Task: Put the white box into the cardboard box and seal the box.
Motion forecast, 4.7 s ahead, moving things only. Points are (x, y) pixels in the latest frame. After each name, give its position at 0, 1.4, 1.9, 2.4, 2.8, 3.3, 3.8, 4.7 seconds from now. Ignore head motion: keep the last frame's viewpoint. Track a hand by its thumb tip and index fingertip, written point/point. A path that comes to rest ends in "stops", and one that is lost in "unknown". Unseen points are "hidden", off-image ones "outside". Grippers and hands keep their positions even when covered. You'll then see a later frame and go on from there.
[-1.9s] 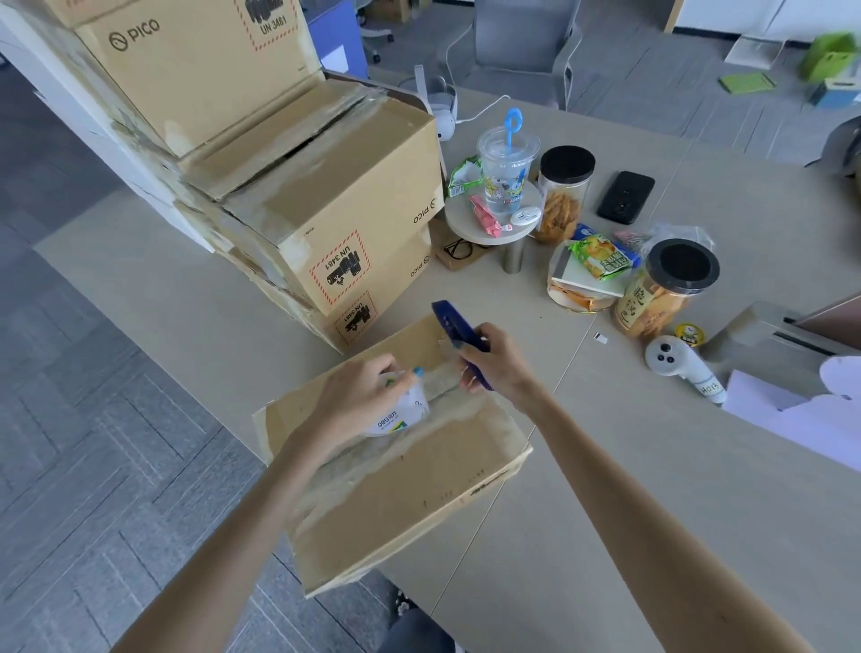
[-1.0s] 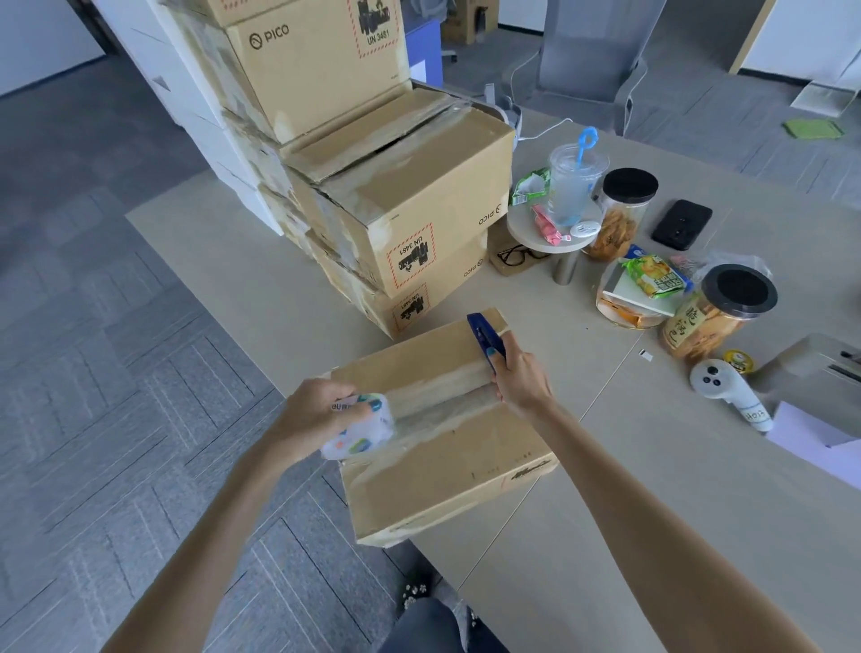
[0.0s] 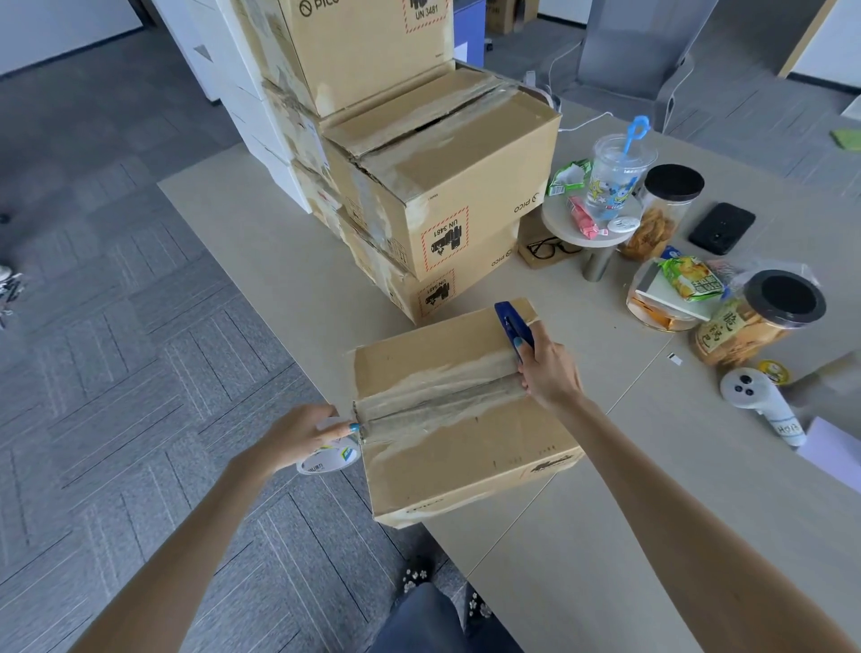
taped cardboard box: (460, 412) (536, 376) stops
roll of clear tape: (330, 451) (396, 424) (382, 431) (373, 442) (369, 441) (367, 442) (350, 446) (334, 447)
blue utility knife: (515, 330) (449, 354) (419, 364) (371, 422) (344, 446) (341, 464) (339, 401) (344, 401)
left hand: (356, 427)/(331, 440) (415, 411)/(382, 421) (407, 413)/(381, 399) (399, 414)/(392, 417) (395, 407)/(395, 413) (390, 404)/(387, 413) (373, 408)/(372, 413) (351, 406)/(372, 423)
right hand: (519, 342)/(518, 338) (460, 362)/(463, 369) (450, 384)/(453, 372) (441, 433)/(447, 434) (440, 460)/(438, 448) (444, 478)/(437, 464) (436, 431)/(430, 399) (420, 397)/(424, 418)

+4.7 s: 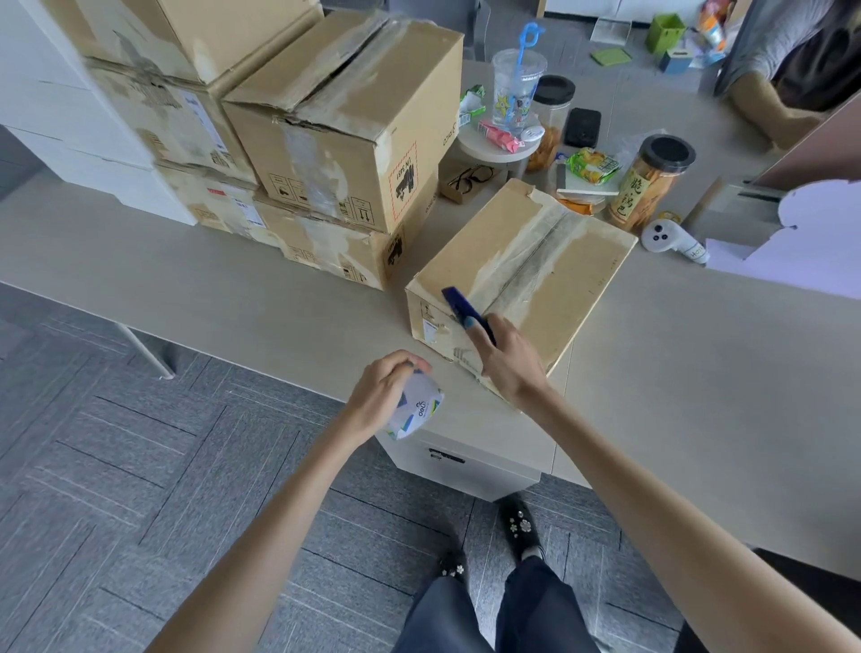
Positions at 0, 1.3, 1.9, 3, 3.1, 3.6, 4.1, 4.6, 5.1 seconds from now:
taped cardboard box: (519, 280) (519, 280) (519, 280) (519, 280) (519, 280) (512, 288) (530, 277) (535, 269) (546, 246)
roll of clear tape: (413, 405) (398, 365) (415, 363) stops
blue utility knife: (468, 315) (427, 350) (431, 366) (440, 359) stops
left hand: (409, 361)/(430, 371) (398, 351)/(394, 335) (412, 347)/(408, 343) (514, 292)/(501, 268) (513, 279)/(500, 260) (496, 286)/(438, 283) (503, 283)/(462, 264) (524, 281)/(470, 266) (515, 263)/(466, 227)
right hand: (470, 322)/(480, 341) (477, 317)/(478, 320) (496, 303)/(490, 301) (538, 267)/(519, 240) (542, 263)/(519, 237) (583, 226)/(579, 204) (612, 231)/(600, 216) (620, 233)/(611, 198) (660, 220)/(660, 174)

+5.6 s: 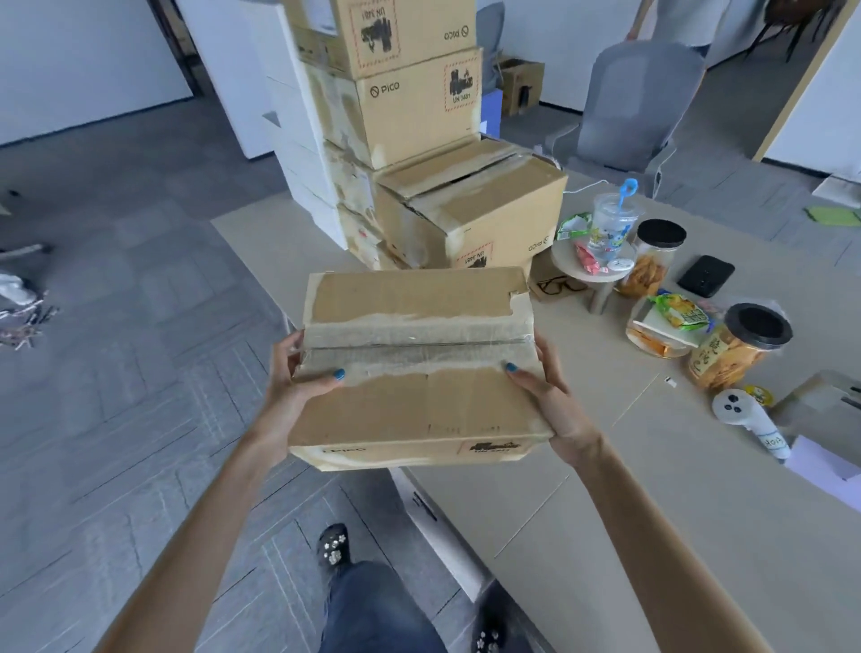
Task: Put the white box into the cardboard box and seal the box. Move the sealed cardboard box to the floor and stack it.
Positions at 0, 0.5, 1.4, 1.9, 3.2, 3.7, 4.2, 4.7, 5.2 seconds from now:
taped cardboard box: (420, 366) (182, 345) (43, 224) (47, 165) (221, 97) (272, 105) (301, 146) (324, 230) (344, 261)
left hand: (345, 376)/(311, 331) (82, 369)/(51, 330) outside outside (204, 86)/(216, 76) (265, 88)/(278, 80) (305, 128)/(319, 123) (331, 212)/(344, 210) (348, 244)/(362, 244)
right hand: (507, 371)/(516, 333) (246, 332)/(265, 297) (93, 206)/(102, 184) (88, 157)/(95, 141) (219, 98)/(233, 96) (256, 107)/(270, 111) (276, 147)/(281, 151) (303, 233)/(304, 237) (325, 265)/(328, 273)

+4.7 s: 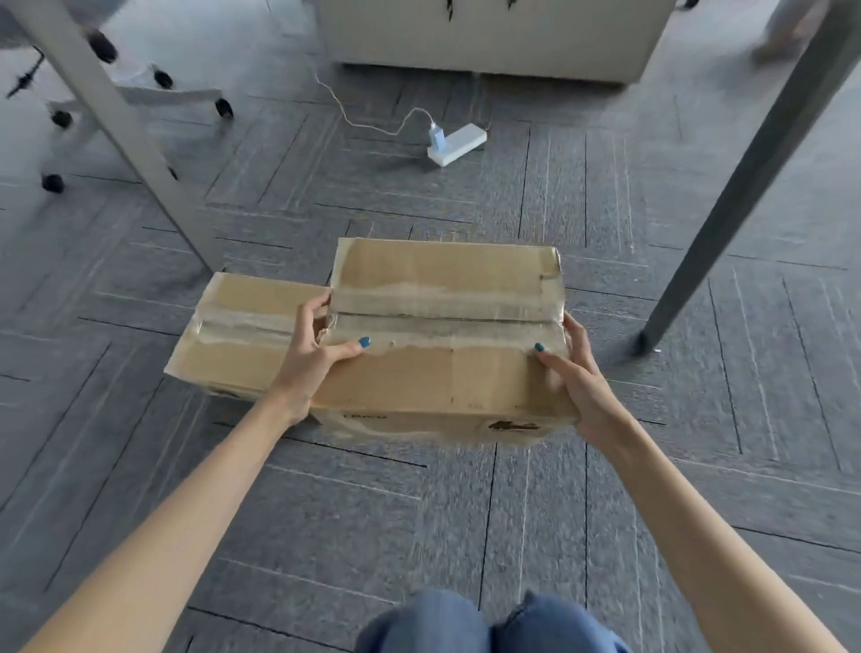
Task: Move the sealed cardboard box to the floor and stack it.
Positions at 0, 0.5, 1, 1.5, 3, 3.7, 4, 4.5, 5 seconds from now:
taped cardboard box: (447, 339) (425, 371) (422, 378) (415, 378) (405, 347) (405, 347) (405, 347) (405, 347) hidden
left hand: (369, 342)/(336, 294) (377, 378)/(352, 343) (383, 404)/(352, 349) (344, 428)/(338, 368) unknown
right hand: (538, 347)/(553, 309) (484, 377)/(499, 350) (452, 413)/(487, 354) (452, 434)/(464, 369) unknown

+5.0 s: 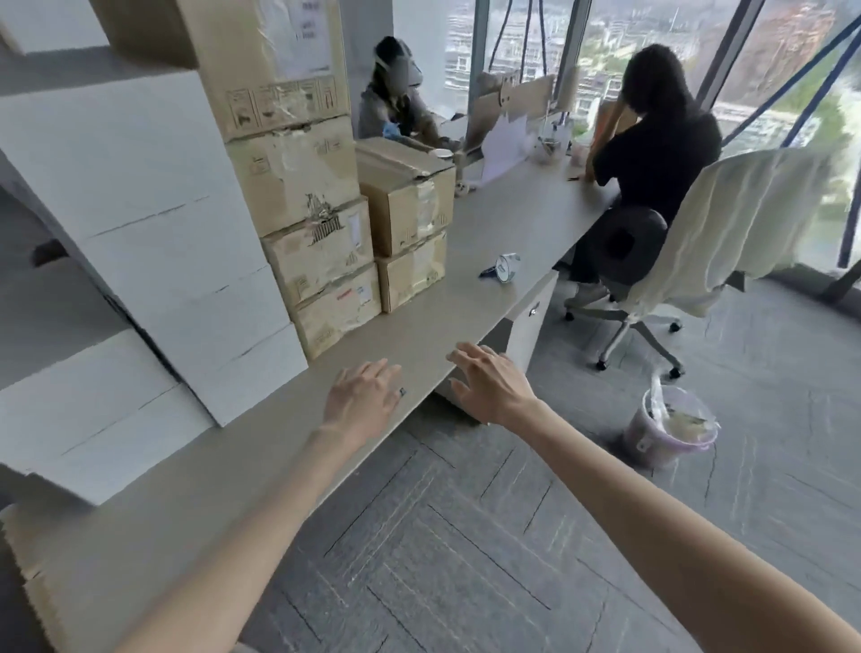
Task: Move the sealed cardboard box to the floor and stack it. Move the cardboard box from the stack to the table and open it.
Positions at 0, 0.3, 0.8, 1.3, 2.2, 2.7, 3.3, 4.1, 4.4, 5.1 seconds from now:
cardboard box with loose flaps: (406, 195) (406, 195) (406, 195) (406, 195) (427, 149) (496, 159) (494, 195) (504, 176) (503, 177) (493, 196)
left hand: (397, 385)/(398, 358) (444, 316)/(436, 294) (445, 216)/(433, 203) (415, 169)/(388, 162) (431, 159)/(407, 149) (503, 172)/(481, 168) (509, 210)/(485, 208) (506, 195)/(504, 165) (502, 196)/(494, 189) (494, 211)/(476, 209)
right hand: (448, 376)/(448, 350) (484, 297)/(479, 277) (478, 201)/(469, 191) (449, 155)/(442, 143) (462, 150)/(455, 137) (532, 156)/(518, 152) (526, 194)/(517, 187) (538, 180)/(522, 164) (533, 174)/(523, 167) (528, 190)/(512, 178)

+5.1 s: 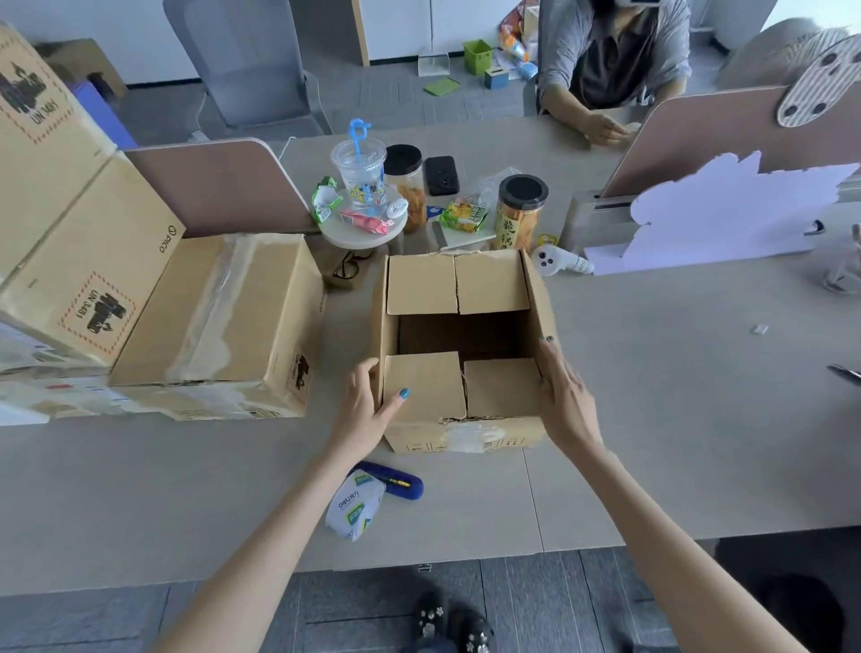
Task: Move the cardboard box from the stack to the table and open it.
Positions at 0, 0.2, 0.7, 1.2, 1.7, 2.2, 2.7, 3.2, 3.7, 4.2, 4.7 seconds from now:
cardboard box with loose flaps: (464, 350) (462, 348) (464, 346) (463, 347) (462, 373) (467, 375) (475, 388) (479, 399) (475, 397) (476, 375) (474, 366)
left hand: (402, 394)/(380, 365) (395, 390)/(383, 365) (414, 373)/(408, 338) (435, 344)/(432, 328) (438, 423)/(428, 436) (439, 455)/(447, 415) (450, 478)/(458, 450) (458, 441)/(451, 406) (441, 356)/(440, 329) (441, 309)/(446, 302) (437, 247)/(435, 208)
right hand: (555, 386)/(541, 338) (556, 393)/(541, 339) (527, 371)/(517, 338) (499, 342)/(488, 318) (514, 407)/(505, 416) (499, 445)/(492, 408) (527, 460)/(516, 450) (505, 407)/(502, 397) (497, 348)/(488, 310) (499, 261)/(495, 263) (486, 257)/(484, 216)

